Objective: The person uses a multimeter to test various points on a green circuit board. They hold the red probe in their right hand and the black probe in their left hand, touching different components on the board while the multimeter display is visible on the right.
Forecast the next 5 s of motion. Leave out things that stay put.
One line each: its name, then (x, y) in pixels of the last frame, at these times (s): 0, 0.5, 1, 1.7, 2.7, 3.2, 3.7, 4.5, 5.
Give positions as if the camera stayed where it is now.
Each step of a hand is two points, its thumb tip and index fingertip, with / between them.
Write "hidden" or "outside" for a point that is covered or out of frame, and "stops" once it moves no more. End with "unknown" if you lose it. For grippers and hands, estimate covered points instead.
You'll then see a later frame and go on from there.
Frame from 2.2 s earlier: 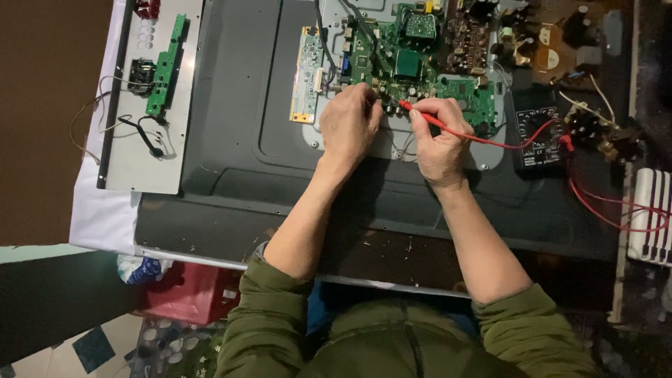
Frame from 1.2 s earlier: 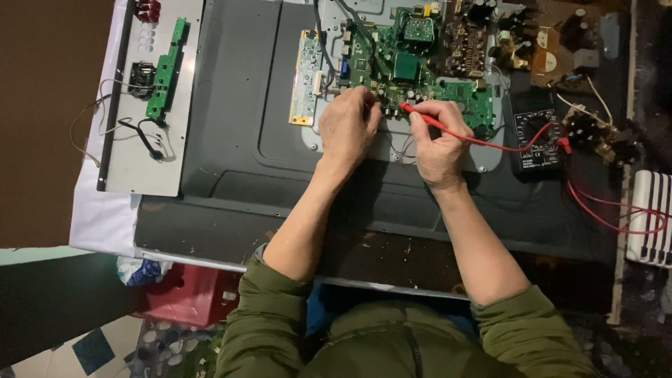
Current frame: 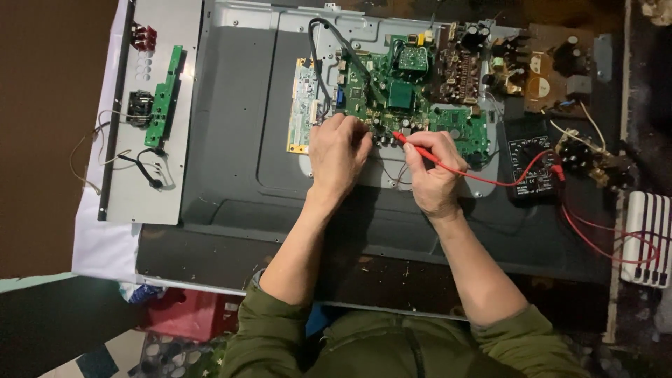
left hand: (369, 136)/(364, 133) (369, 136)/(363, 134) (369, 136)/(364, 131) (369, 135)/(364, 132) (371, 134)/(365, 131) (369, 135)/(364, 132) (246, 9)/(247, 41) (370, 143)/(368, 136) (369, 144)/(368, 137)
right hand: (407, 140)/(407, 139) (408, 140)/(408, 140) (408, 140)/(408, 140) (407, 141)/(407, 142) (411, 141)/(411, 143) (410, 144)/(409, 145) (416, 153)/(416, 149) (408, 138)/(409, 138) (404, 140)/(404, 140)

